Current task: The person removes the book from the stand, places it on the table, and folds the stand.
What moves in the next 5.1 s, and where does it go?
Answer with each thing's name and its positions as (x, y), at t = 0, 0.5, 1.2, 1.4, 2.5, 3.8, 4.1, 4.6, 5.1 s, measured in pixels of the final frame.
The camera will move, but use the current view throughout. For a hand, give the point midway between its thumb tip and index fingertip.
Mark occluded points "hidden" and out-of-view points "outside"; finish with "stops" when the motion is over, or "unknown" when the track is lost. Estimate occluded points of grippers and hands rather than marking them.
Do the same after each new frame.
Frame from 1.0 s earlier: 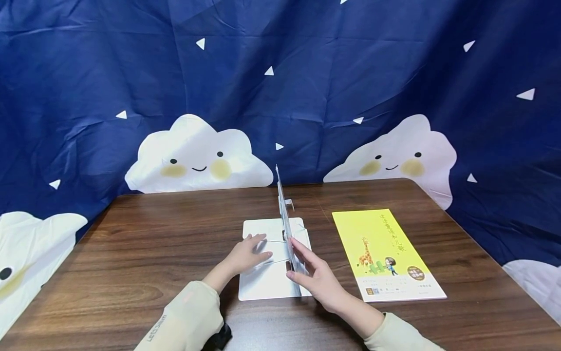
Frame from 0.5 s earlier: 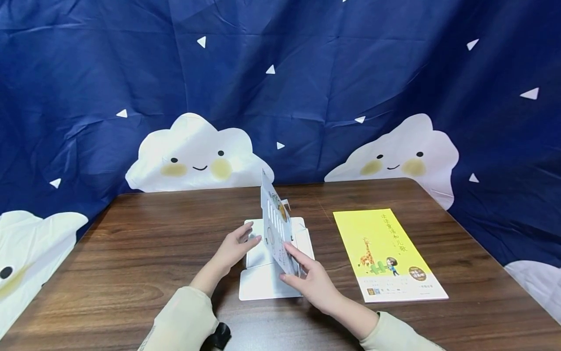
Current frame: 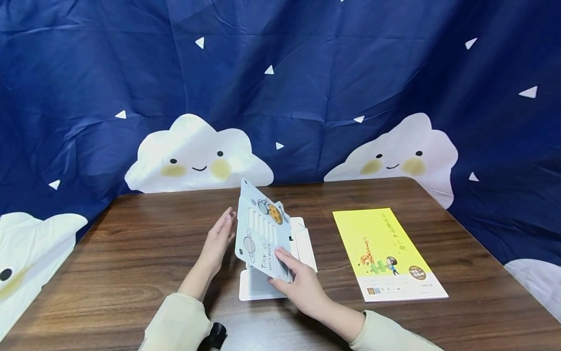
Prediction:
white folding book stand: (270, 244) (264, 248) (262, 252) stops
left hand: (238, 213) (228, 214) (225, 228) (224, 233) (223, 239) (229, 275) stops
right hand: (278, 265) (270, 272) (266, 278) (266, 281) (268, 285) (302, 256) (306, 258) (299, 263) (298, 264)

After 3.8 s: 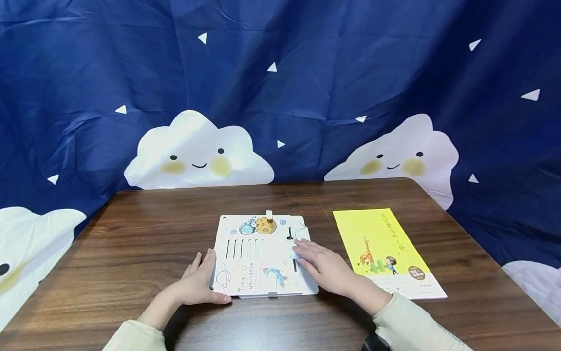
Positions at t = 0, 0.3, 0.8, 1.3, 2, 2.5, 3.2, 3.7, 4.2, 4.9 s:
right hand: (303, 255) (306, 257) (299, 262) (298, 262) (280, 281) (279, 277) (279, 273) (280, 221) (273, 218) (273, 219)

